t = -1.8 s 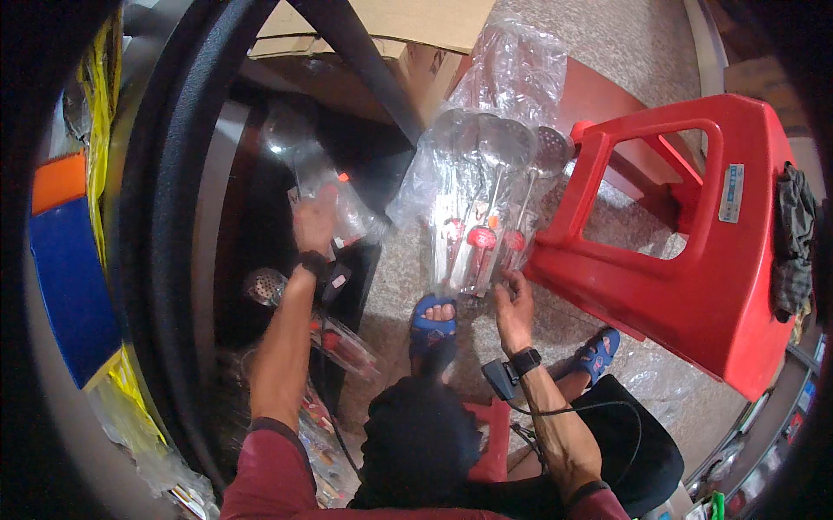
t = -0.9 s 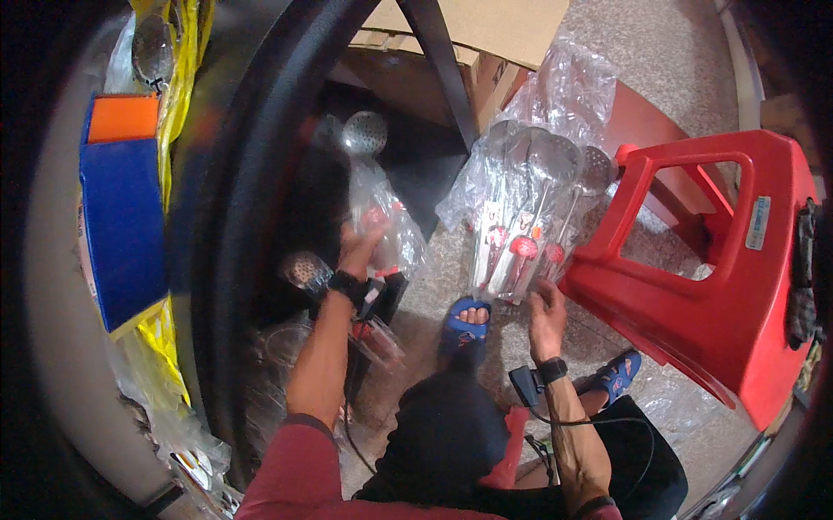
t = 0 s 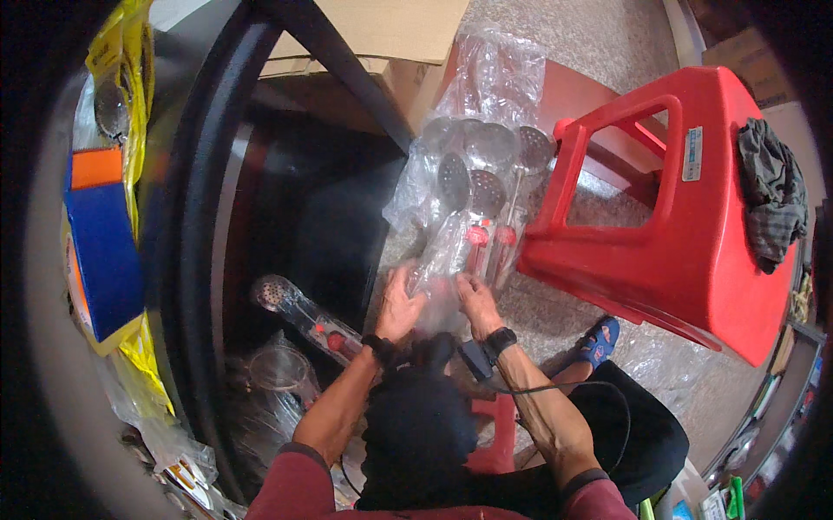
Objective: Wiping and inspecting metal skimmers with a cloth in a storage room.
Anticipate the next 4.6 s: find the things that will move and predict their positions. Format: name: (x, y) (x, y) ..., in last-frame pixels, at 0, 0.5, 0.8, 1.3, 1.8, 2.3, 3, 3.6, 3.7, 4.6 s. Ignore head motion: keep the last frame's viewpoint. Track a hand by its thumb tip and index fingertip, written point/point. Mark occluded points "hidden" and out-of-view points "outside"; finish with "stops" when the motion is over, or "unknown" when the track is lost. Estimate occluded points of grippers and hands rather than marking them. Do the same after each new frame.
large red-handled skimmer in plastic wrap: (437, 240) (420, 201) (419, 196) (413, 202) (431, 204) (433, 192) (417, 197) (434, 206) (437, 209) (445, 207)
medium red-handled skimmer in plastic wrap: (459, 253) (443, 249) (445, 249) (458, 251) (482, 238) (503, 228) (516, 224) stops
left hand: (419, 293)/(413, 265) (402, 254)/(397, 231) (401, 231)/(391, 210) (409, 261)/(386, 239) (422, 273)/(410, 262) (420, 278)/(418, 272) (398, 274)/(400, 269) (404, 275)/(398, 268) (402, 272)/(393, 265) (409, 256)/(424, 251)
right hand: (456, 276)/(452, 278) (434, 298)/(436, 298) (427, 293)/(426, 293) (450, 297)/(449, 284) (474, 295)/(480, 280) (490, 274)/(499, 254) (495, 268)/(516, 247) (485, 277)/(491, 249) (487, 275)/(494, 249) (479, 290)/(469, 298)

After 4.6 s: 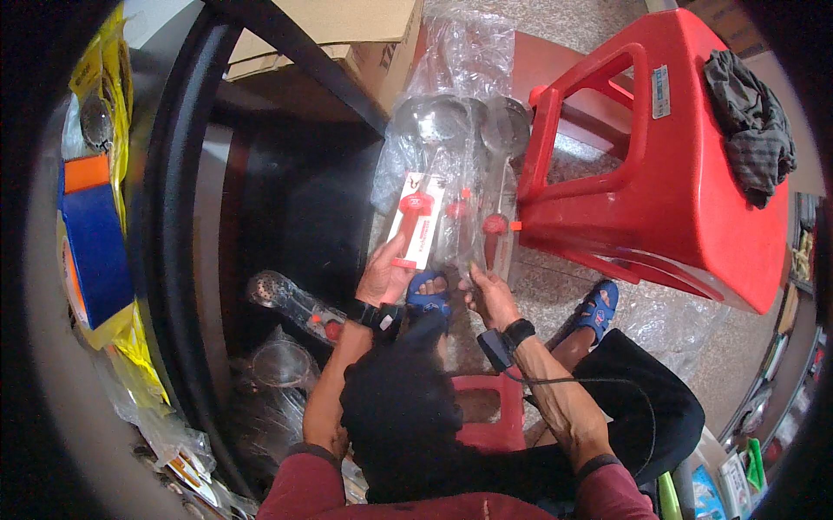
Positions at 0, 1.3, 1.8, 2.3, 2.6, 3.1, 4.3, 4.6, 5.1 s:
large red-handled skimmer in plastic wrap: (424, 179) (434, 186) (465, 183) stops
medium red-handled skimmer in plastic wrap: (498, 192) (521, 246) stops
small red-handled skimmer in plastic wrap: (303, 311) (303, 311) (303, 311) (303, 311) (303, 311) (315, 307) (320, 308) (321, 323) (326, 411)
tall red plastic stool: (657, 156) (656, 160) (673, 147) (677, 164) stops
left hand: (397, 236)/(413, 229) (441, 250)/(440, 246) (464, 244)/(463, 239) (413, 252)/(418, 250) (394, 272)/(401, 285) (377, 309)/(381, 309) (349, 326)/(357, 320) (342, 371)/(342, 356) (354, 451)/(350, 438)
right hand: (472, 264)/(462, 273) (578, 242)/(560, 236) (614, 234)/(606, 228) (576, 237)/(571, 229) (659, 195)/(634, 210) (681, 252)/(654, 238) (630, 264)/(613, 243) (611, 271)/(593, 250) (555, 240)/(544, 218)

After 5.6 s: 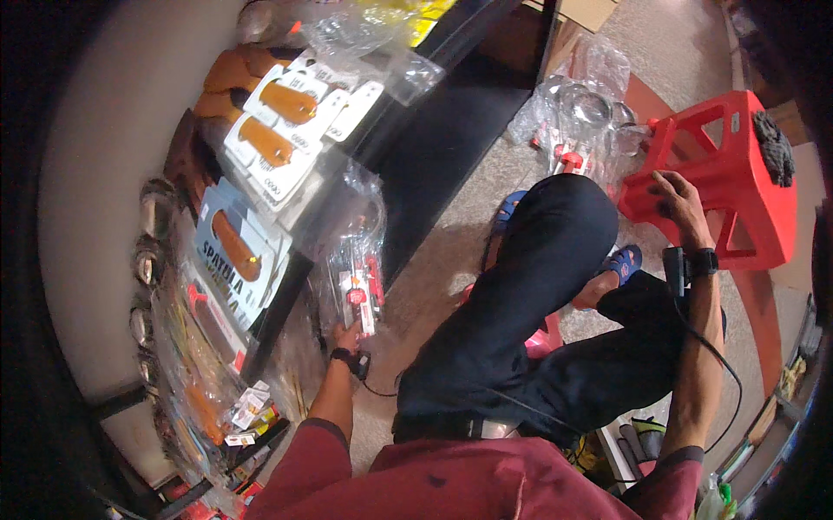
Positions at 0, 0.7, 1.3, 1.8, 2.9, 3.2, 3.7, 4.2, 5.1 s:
small red-handled skimmer in plastic wrap: (354, 277) (362, 272) (389, 272) (442, 221) (419, 155) (403, 162) stops
grey striped cloth: (773, 147) (773, 147) (773, 147) (773, 147) (773, 147) (773, 147) (773, 147) (762, 144) (632, 119)
left hand: (358, 320)/(348, 321) (366, 317)/(364, 315) (377, 327)/(366, 322) (399, 279)/(403, 267) (387, 195)/(403, 221) (388, 219)/(381, 231) (440, 161)/(442, 165) (523, 102)/(525, 106) (638, 68)/(633, 76)
right hand: (658, 175)/(651, 174) (652, 181)/(647, 184) (645, 184)/(641, 182) (647, 196)/(648, 191) (639, 221)/(640, 208) (637, 215)/(642, 205) (754, 184)/(741, 183) (767, 145)/(773, 169) (688, 125)/(668, 135)

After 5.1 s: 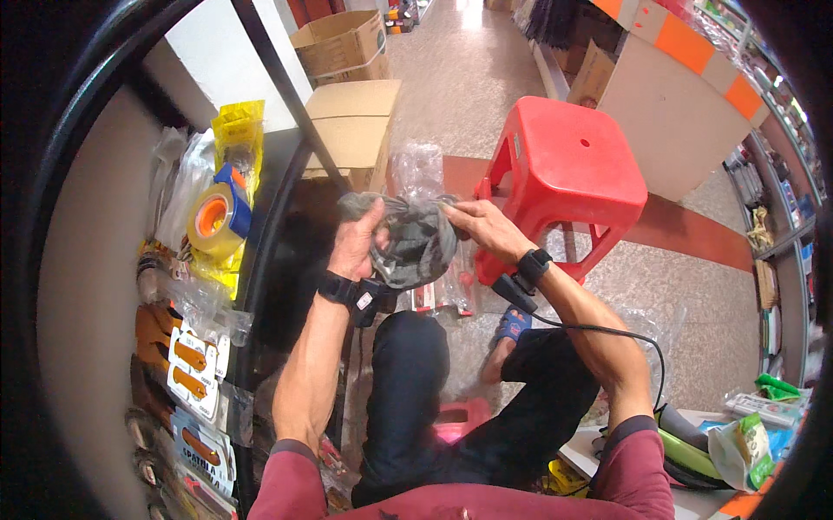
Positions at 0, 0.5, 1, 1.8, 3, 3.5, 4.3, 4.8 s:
large red-handled skimmer in plastic wrap: (422, 294) (422, 294) (422, 294) (422, 294) (425, 258) (421, 253) (420, 259) (431, 261)
grey striped cloth: (410, 238) (408, 231) (437, 252) (414, 295) (359, 298) (364, 299) (373, 302) (377, 309)
left hand: (390, 196)/(395, 200) (416, 170)/(411, 199) (413, 222)/(408, 227) (400, 282)/(401, 271) (354, 303)/(354, 289) (361, 303)/(362, 289) (372, 304)/(372, 293) (377, 303)/(377, 293)
right hand: (453, 206)/(451, 222) (463, 198)/(446, 208) (465, 227)/(456, 222) (444, 247)/(414, 263) (423, 301)/(425, 309) (422, 289)/(424, 293) (417, 291)/(414, 298) (429, 309)/(430, 312)

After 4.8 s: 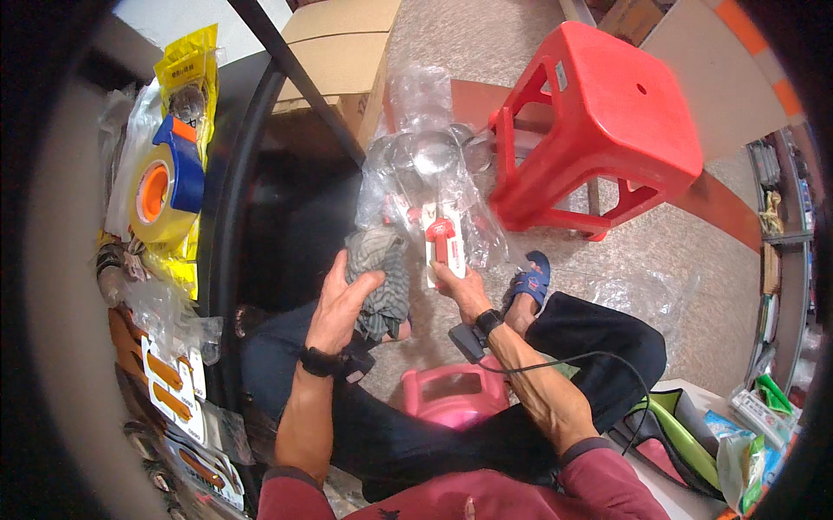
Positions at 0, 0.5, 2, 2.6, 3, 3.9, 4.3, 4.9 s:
large red-handled skimmer in plastic wrap: (439, 205) (437, 203) (453, 244) (450, 243) (465, 225) (477, 217) (491, 209) (468, 221)
grey striped cloth: (377, 279) (404, 260) (424, 269) (426, 260) (431, 283) (428, 292) (408, 298) (392, 248)
left hand: (377, 272)/(376, 255) (408, 273)/(394, 237) (431, 268)/(426, 240) (427, 277)/(416, 237) (433, 298)/(423, 263) (443, 338)/(459, 299) (404, 300)/(401, 278) (397, 271)/(387, 244)
right hand: (436, 264)/(437, 265) (441, 290)/(446, 283) (453, 320)/(462, 282) (458, 312)/(463, 276) (469, 283)/(473, 243) (479, 273)/(480, 245) (495, 264)/(490, 233) (473, 289)/(473, 255)

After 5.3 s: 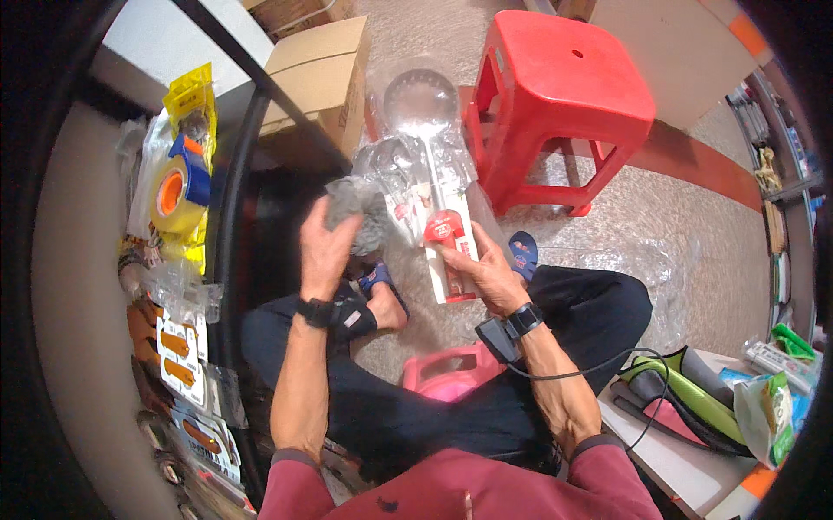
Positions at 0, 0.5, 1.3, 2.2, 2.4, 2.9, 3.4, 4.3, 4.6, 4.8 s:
large red-handled skimmer in plastic wrap: (436, 186) (430, 218) (419, 192) (429, 202) (418, 209) (428, 202) (431, 206) (443, 212) (451, 211) (444, 216)
grey striped cloth: (357, 214) (561, 49) (567, 71) (567, 71) (567, 71) (572, 67) (495, 262) (474, 253) (478, 240) (472, 244)
left hand: (352, 214)/(346, 196) (550, 8)/(514, 7) (419, 234)/(437, 227) (428, 244)/(441, 235) (417, 246)/(429, 237) (422, 245)/(433, 237) (428, 247)/(441, 240) (436, 258)/(443, 251) stops
right hand: (443, 252)/(444, 229) (430, 256)/(437, 230) (428, 261)/(434, 233) (490, 189)/(493, 175) (547, 112)/(554, 97) (548, 72)/(566, 58) (495, 257)/(485, 231) (474, 274)/(459, 246) (485, 251)/(469, 216) (478, 261)/(460, 233)

